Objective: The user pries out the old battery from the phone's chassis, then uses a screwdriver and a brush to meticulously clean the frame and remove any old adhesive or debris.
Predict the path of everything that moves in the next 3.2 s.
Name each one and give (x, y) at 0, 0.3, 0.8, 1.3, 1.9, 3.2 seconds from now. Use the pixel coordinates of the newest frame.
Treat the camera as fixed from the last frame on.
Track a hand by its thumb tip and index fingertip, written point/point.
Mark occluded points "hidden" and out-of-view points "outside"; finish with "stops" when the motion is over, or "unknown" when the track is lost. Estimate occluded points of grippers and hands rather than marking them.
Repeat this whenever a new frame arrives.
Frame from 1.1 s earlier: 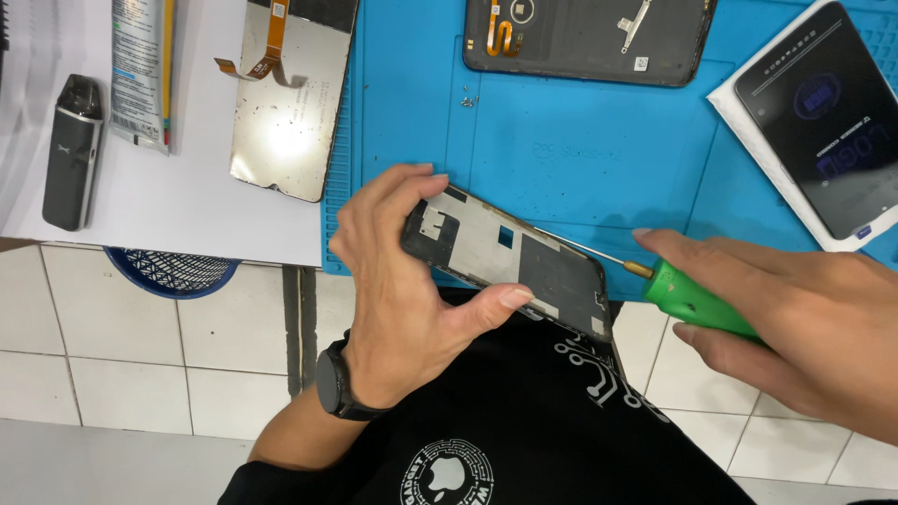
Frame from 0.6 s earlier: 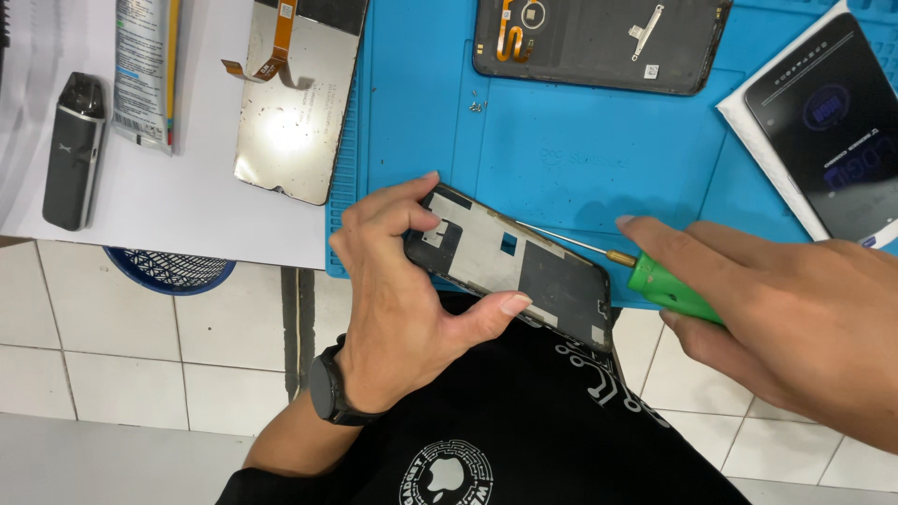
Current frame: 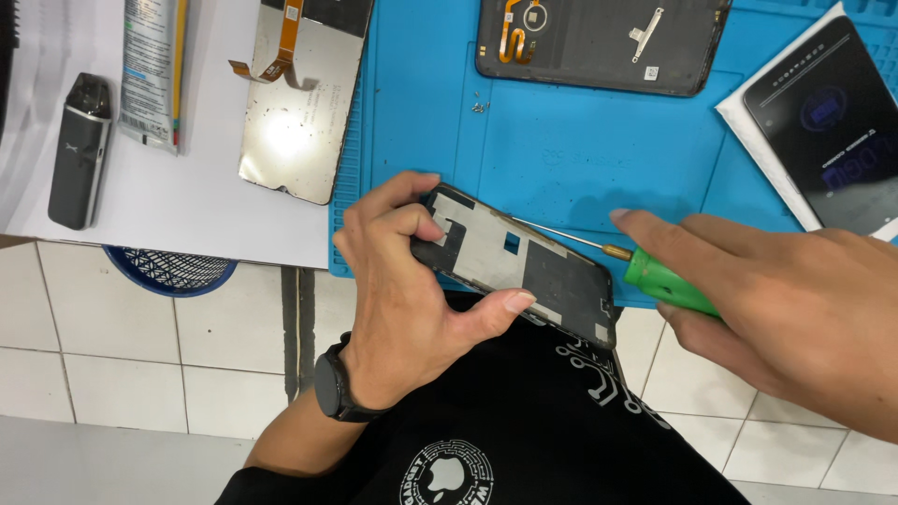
green-handled screwdriver: (644, 267) (641, 263) (648, 263) (629, 252) (613, 242) (631, 238)
right hand: (675, 319)/(627, 215) (678, 317)/(626, 210) (686, 321)/(626, 210) (660, 302)/(605, 197) (646, 294)/(588, 186) (662, 283)/(595, 194)

